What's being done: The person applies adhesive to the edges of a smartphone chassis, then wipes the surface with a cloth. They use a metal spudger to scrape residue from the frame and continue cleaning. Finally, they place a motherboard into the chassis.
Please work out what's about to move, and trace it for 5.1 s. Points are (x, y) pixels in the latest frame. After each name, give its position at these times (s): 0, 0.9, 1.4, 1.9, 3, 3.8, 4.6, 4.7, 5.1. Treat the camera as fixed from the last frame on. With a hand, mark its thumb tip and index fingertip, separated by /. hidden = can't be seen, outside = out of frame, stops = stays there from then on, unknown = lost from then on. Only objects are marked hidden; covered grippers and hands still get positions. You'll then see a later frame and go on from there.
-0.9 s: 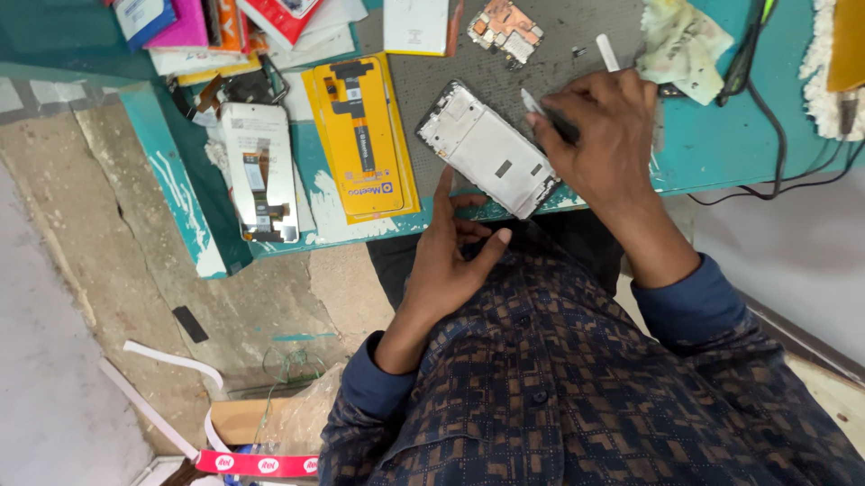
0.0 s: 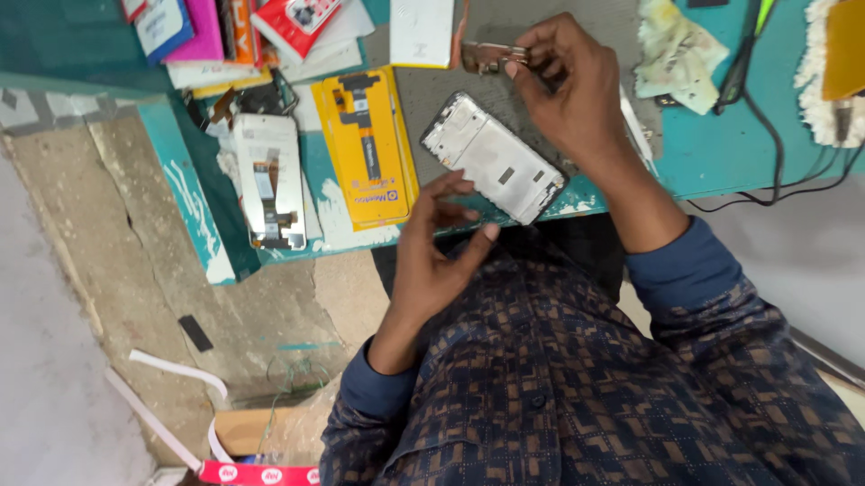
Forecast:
phone motherboard with copper shielding: (493, 55) (465, 176) (461, 184) (463, 184) (477, 140) (483, 160) (490, 171) (491, 169) (494, 162)
green and black cleaning brush: (753, 38) (753, 38) (753, 38) (737, 51) (556, 131) (592, 144) (605, 126) (586, 142) (622, 118)
left hand: (493, 223)/(460, 168) (475, 180)/(473, 161) (472, 188)/(467, 172) (475, 188)/(470, 172) (483, 146)/(482, 124) (493, 165)/(493, 144) (496, 170)/(503, 147) stops
right hand: (511, 62)/(528, 43) (668, 41)/(671, 39) unknown

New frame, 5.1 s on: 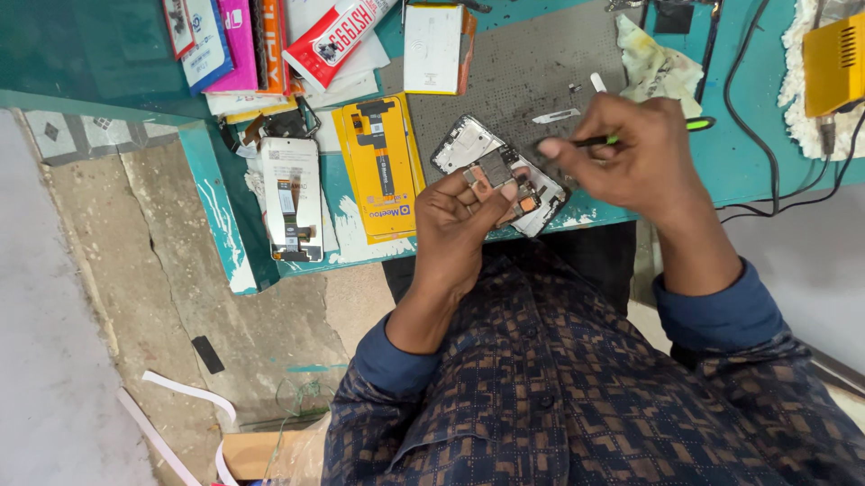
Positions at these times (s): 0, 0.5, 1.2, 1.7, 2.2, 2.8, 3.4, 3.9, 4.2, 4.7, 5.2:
phone motherboard with copper shielding: (503, 182) (504, 179) (486, 174) (542, 254) (554, 174) (548, 177) (559, 133) (534, 158) (533, 163) (526, 174) (535, 194)
silver smartphone chassis with black rim: (499, 174) (499, 174) (499, 174) (499, 174) (499, 174) (493, 179) (511, 208) (508, 227) (508, 231) (502, 238) (513, 251)
green and black cleaning brush: (619, 138) (596, 155) (716, 39) (703, 64) stops
left hand: (509, 189)/(510, 173) (514, 191)/(514, 175) (492, 181)/(493, 160) (532, 249)/(532, 208) (483, 237)/(463, 204) (499, 220)/(461, 181) (507, 238)/(481, 166) (521, 233)/(503, 171) (523, 236)/(507, 177) (505, 213)/(509, 187) (502, 214)/(518, 218)
right hand: (543, 157)/(587, 164) (535, 166)/(577, 166) (703, 29)/(713, 21) (560, 237)/(545, 215) (583, 169)/(569, 161) (574, 171)/(562, 170) (596, 140)/(609, 101) (573, 155)/(576, 120) (570, 162)/(574, 126) (560, 172)/(559, 137) (573, 183)/(569, 161)

